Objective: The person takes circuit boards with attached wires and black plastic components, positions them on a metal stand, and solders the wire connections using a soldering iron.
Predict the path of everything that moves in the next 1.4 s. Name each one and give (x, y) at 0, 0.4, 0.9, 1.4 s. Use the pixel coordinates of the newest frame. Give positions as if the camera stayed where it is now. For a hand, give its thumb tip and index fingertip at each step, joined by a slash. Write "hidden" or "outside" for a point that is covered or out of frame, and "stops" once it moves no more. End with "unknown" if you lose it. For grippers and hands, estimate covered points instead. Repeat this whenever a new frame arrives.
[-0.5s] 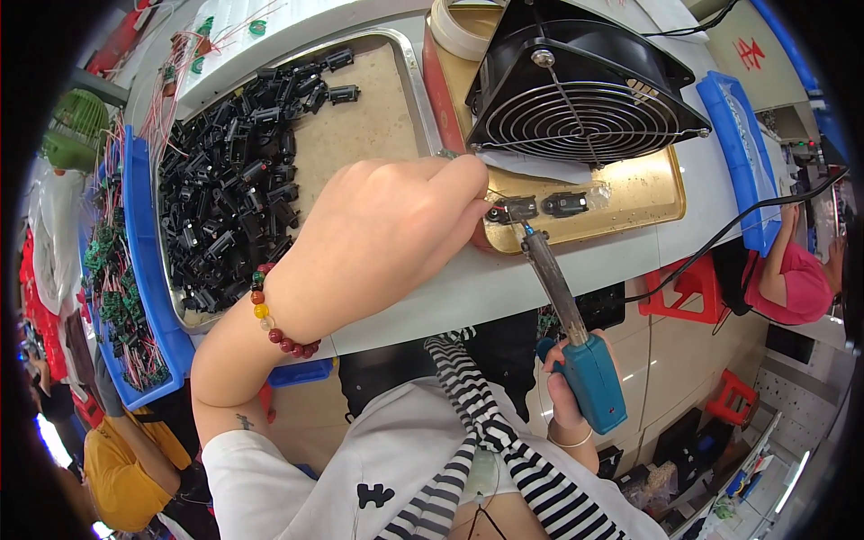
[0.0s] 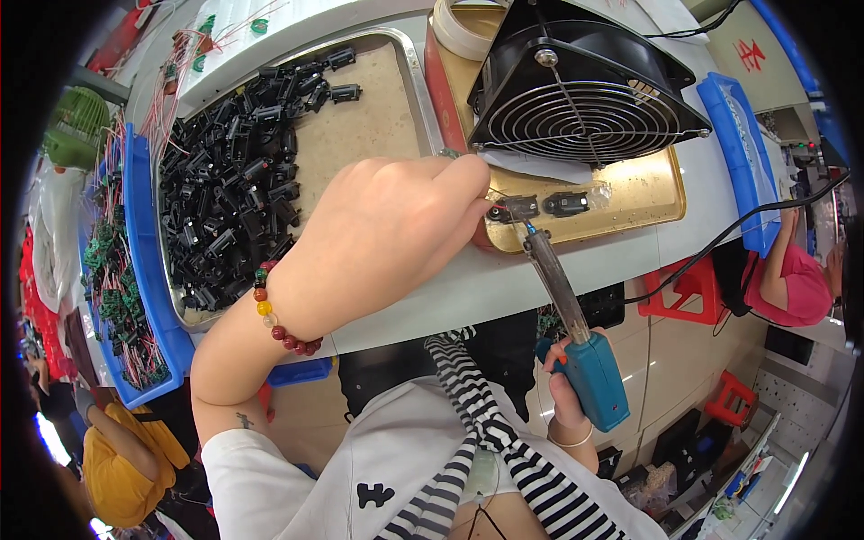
teal-handled soldering iron: (579, 336) (599, 338) (600, 336) (614, 327)
green circuit board with wires: (448, 155) (452, 157) (448, 155) (445, 201)
left hand: (466, 207)/(460, 197) (468, 209)/(462, 199) (466, 209)/(463, 199) (456, 233)/(437, 202)
right hand: (549, 372)/(559, 353) (563, 376)/(572, 342) (563, 376)/(575, 336) (578, 370)/(592, 327)

